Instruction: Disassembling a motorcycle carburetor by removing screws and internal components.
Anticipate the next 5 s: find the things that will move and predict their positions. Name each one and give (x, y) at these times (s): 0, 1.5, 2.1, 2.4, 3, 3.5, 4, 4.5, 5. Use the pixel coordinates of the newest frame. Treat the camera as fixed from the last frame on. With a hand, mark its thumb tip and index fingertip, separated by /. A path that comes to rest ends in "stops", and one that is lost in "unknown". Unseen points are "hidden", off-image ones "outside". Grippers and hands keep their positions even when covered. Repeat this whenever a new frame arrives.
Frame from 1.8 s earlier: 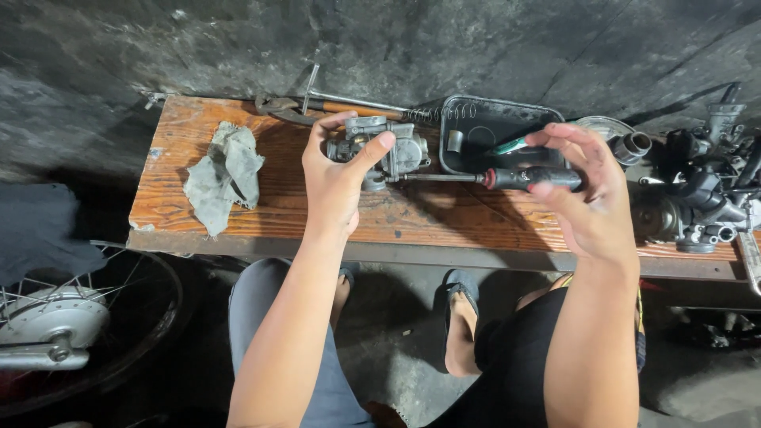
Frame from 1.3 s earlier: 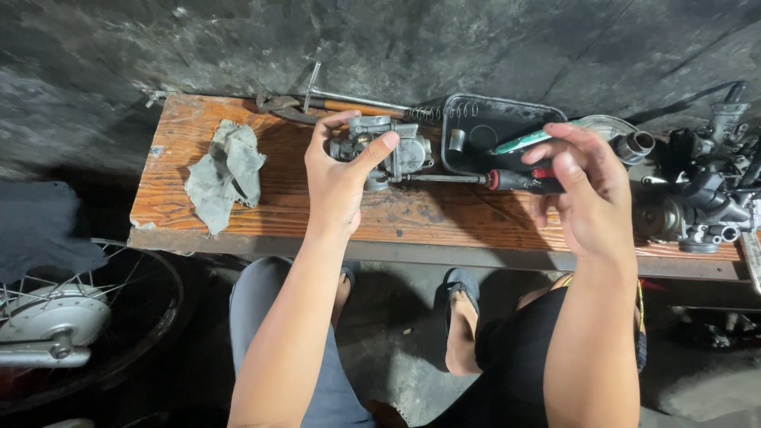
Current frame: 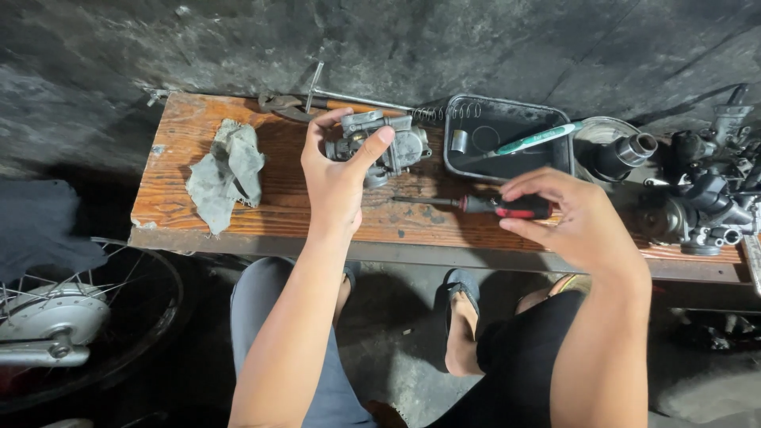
grey metal carburetor body: (369, 146) (351, 147) (352, 148) (371, 151) (396, 162) (369, 150) (374, 146) stops
black and red screwdriver: (476, 204) (483, 196) (483, 196) (483, 196) (483, 196) (483, 196) (476, 199) (504, 210) (487, 189)
grey metal float bowl: (409, 145) (395, 144) (395, 147) (419, 155) (439, 157) (412, 147) (415, 139) (415, 142) (420, 146)
left hand: (384, 130)/(352, 115) (376, 133)/(329, 112) (367, 135)/(329, 113) (406, 168)/(357, 112) (424, 193)/(398, 124) (412, 177)/(372, 129) (416, 165)/(373, 122) (417, 166)/(377, 125) (421, 179)/(386, 132)
right hand: (503, 224)/(506, 200) (413, 161)/(409, 168) (437, 156)/(421, 177) (452, 154)/(433, 158) (443, 184)/(465, 140) (472, 189)/(483, 173) (495, 219)/(495, 192) (518, 225)/(517, 204) (513, 205)/(513, 189)

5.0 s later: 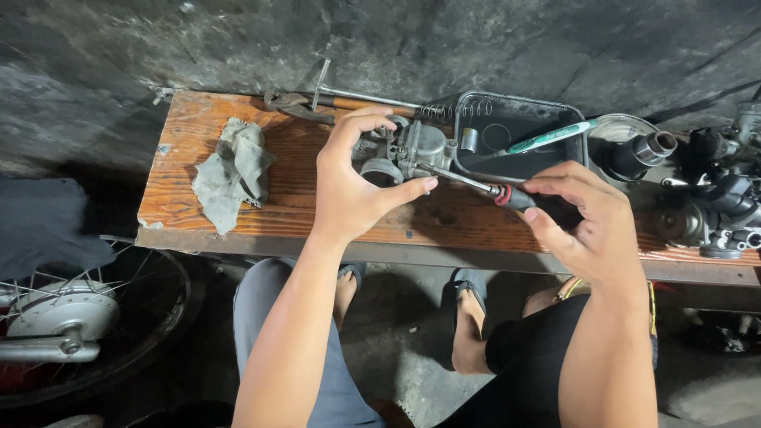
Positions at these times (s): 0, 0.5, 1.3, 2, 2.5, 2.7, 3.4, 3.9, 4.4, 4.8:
black and red screwdriver: (504, 195) (507, 198) (503, 195) (513, 185) (512, 181) (523, 169) stops
right hand: (526, 207)/(525, 189) (525, 212)/(528, 192) (527, 207)/(525, 188) (587, 162)/(561, 158) (618, 154)/(587, 137) (549, 191)/(604, 140) (576, 166)/(585, 145) (548, 191)/(595, 133) (601, 157)/(584, 135) (586, 165)/(587, 137)

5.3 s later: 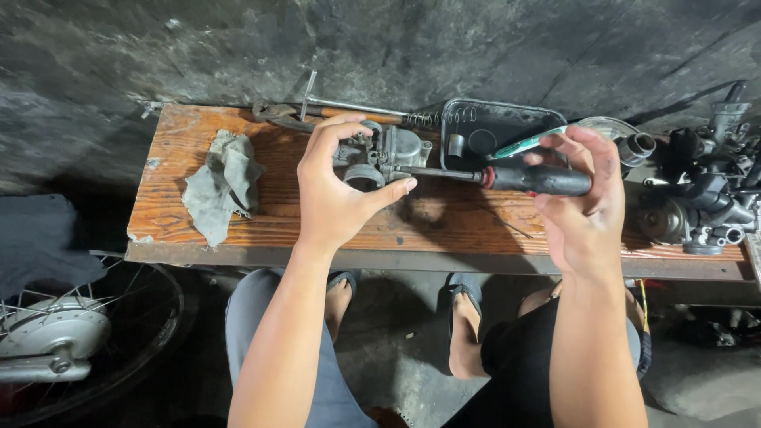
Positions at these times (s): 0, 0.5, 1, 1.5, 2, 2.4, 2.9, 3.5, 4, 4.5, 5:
black and red screwdriver: (495, 177) (498, 174) (499, 179) (497, 178) (498, 170) (499, 176) (498, 176) (496, 182) (498, 196) (484, 203) (486, 199)
right hand: (534, 198)/(573, 137) (543, 185)/(578, 133) (566, 171)/(583, 135) (541, 198)/(577, 135) (560, 169)/(565, 139) (573, 170)/(565, 144) (534, 204)/(569, 136) (550, 177)/(553, 156) (549, 205)/(544, 201) (515, 224)/(511, 204) (517, 209)/(523, 190)

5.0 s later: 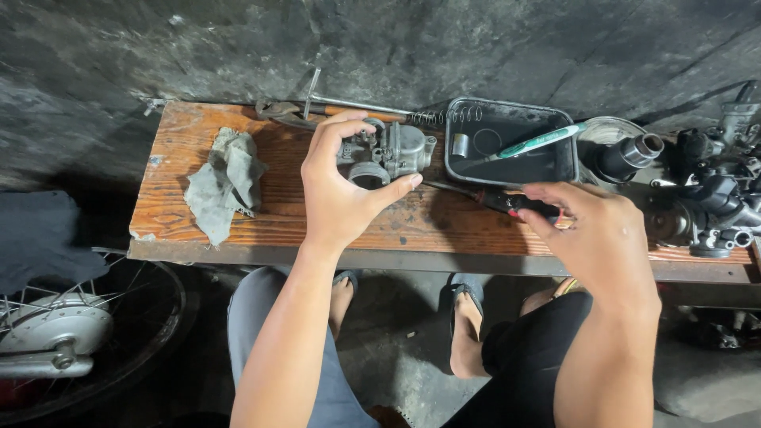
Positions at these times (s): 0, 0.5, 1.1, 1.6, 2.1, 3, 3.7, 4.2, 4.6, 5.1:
grey metal carburetor body: (370, 152) (379, 158) (363, 160) (337, 150) (341, 151) (402, 168) (390, 154) (394, 156) (385, 148) (375, 132)
grey metal float bowl: (411, 147) (419, 148) (396, 147) (370, 138) (377, 143) (445, 173) (533, 119) (517, 120) stops
small metal screw: hidden (420, 177) (402, 173) hidden hidden hidden hidden hidden hidden (402, 187)
left hand: (415, 174)/(371, 131) (420, 176)/(380, 135) (400, 177)/(364, 133) (386, 162)/(334, 124) (393, 167)/(343, 127) (440, 180)/(414, 134) (398, 154)/(386, 134) (369, 147)/(381, 133) (368, 143)/(362, 131) (372, 143)/(364, 119)
right hand: (522, 210)/(529, 190) (428, 186)/(431, 175) (410, 170)/(413, 167) (404, 177)/(411, 180) (411, 185)/(424, 128) (442, 195)/(443, 151) (510, 143)/(554, 104) (505, 143)/(529, 104) (505, 146)/(520, 113) (495, 224)/(494, 229)

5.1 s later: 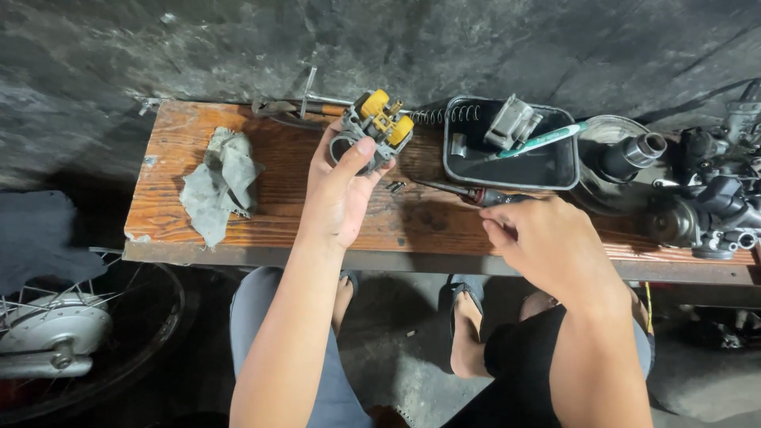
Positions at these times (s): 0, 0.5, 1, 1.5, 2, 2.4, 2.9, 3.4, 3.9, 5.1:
grey metal carburetor body: (371, 132) (370, 136) (395, 149) (393, 158) (417, 177) (420, 181) (420, 180) (420, 180) (421, 183) (430, 189)
thin metal needle: hidden (480, 206) (475, 206) (484, 210) (458, 187) (446, 186) (445, 185) (445, 186) (445, 187) hidden
left hand: (368, 143)/(359, 118) (372, 143)/(357, 128) (396, 160)/(389, 137) (383, 175)/(388, 125) (431, 196)/(425, 144) (432, 190)/(433, 150) (434, 193)/(433, 151) (434, 192)/(433, 152) (435, 196)/(435, 157) (436, 185)/(437, 142)
right hand: (494, 225)/(492, 229) (502, 222)/(502, 221) (491, 215)/(494, 216) (480, 211)/(485, 206) (477, 195)/(470, 188) (454, 192)/(457, 190) (452, 192)/(456, 190) (454, 190)/(455, 188) (455, 194)/(456, 188) (441, 190)/(453, 161)

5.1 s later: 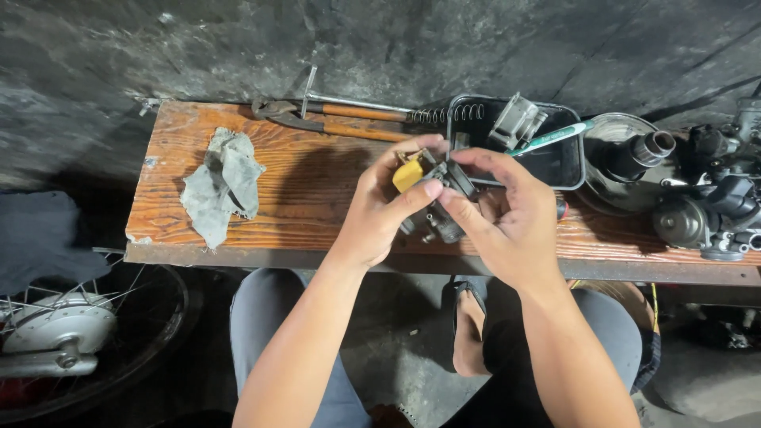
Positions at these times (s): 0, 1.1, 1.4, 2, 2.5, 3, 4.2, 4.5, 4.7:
grey metal carburetor body: (433, 190) (422, 180) (422, 181) (423, 185) (418, 185) (403, 180) (423, 176) (399, 180) (415, 197)
left hand: (438, 186)/(440, 143) (464, 196)/(418, 151) (463, 198)/(420, 153) (459, 200)/(428, 156) (447, 194)/(413, 131) (435, 210)/(379, 135) (427, 193)/(422, 138) (409, 185)/(389, 113) (433, 213)/(409, 120)
right hand: (443, 192)/(456, 162) (461, 180)/(465, 180) (461, 182)/(463, 180) (462, 185)/(460, 182) (448, 175)/(451, 177) (450, 196)/(449, 158) (413, 214)/(459, 178) (432, 206)/(450, 167) (455, 181)/(453, 171)

